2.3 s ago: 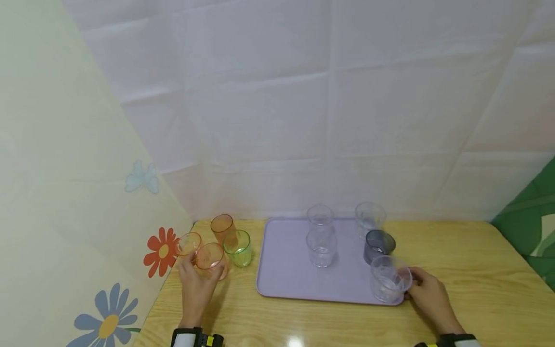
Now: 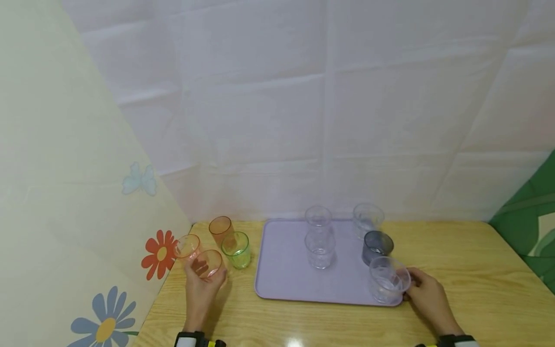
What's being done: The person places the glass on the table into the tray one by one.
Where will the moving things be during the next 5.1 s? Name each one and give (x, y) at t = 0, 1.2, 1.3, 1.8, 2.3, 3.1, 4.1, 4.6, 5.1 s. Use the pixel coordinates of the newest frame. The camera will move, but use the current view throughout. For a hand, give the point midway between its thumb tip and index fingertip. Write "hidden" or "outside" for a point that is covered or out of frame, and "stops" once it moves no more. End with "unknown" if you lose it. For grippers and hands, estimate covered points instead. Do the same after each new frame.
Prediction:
pink glass: (208, 267) (223, 266) (224, 266) (231, 266) (238, 267) (249, 266) (265, 264) (272, 265) (280, 266)
left hand: (223, 263) (239, 264) (240, 264) (245, 264) (252, 266) (264, 266) (280, 263) (288, 264) (295, 265)

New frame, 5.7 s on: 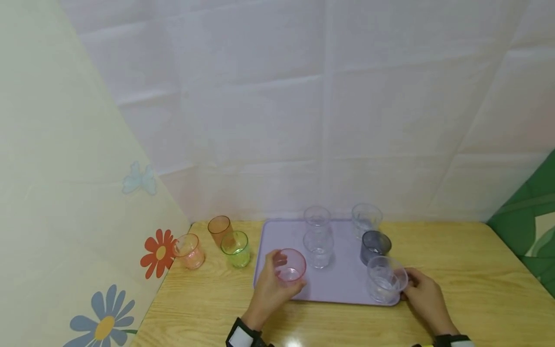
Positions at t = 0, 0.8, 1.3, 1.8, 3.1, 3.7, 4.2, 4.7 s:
pink glass: (290, 268) (302, 273) (309, 275) (313, 276) (318, 277) stops
left hand: (304, 267) (317, 272) (324, 275) (328, 276) (333, 276) stops

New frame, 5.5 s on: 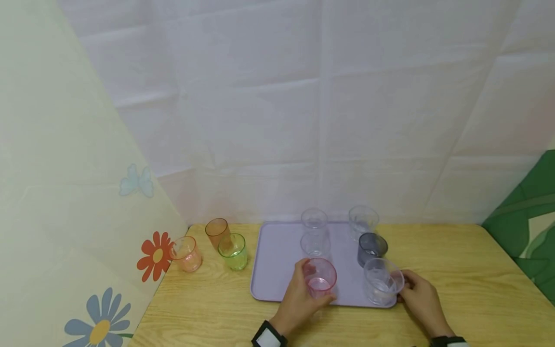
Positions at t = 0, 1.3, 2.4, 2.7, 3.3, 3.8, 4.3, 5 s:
left hand: (334, 278) (326, 280) (307, 282) (300, 279) (286, 273) (278, 267) (269, 262) (253, 257)

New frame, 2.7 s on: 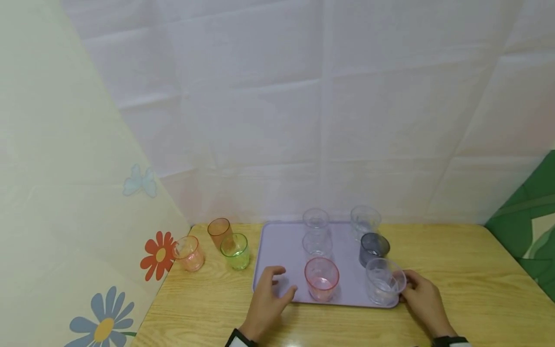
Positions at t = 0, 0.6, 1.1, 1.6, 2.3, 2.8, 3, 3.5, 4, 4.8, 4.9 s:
left hand: (302, 279) (288, 272) (279, 266) (271, 262) (255, 257) (247, 255) (245, 255) (241, 254) stops

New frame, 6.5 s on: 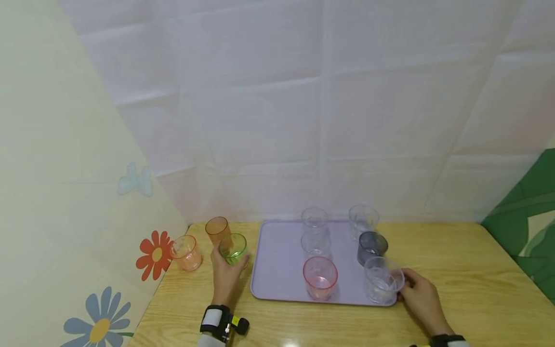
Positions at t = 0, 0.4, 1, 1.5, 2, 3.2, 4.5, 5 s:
green glass: (233, 250) (234, 251) (234, 250) (236, 247) (240, 241) (255, 231) (260, 222) (261, 221)
left hand: (246, 249) (247, 249) (249, 249) (251, 245) (256, 240) (269, 230) (275, 222) (275, 221)

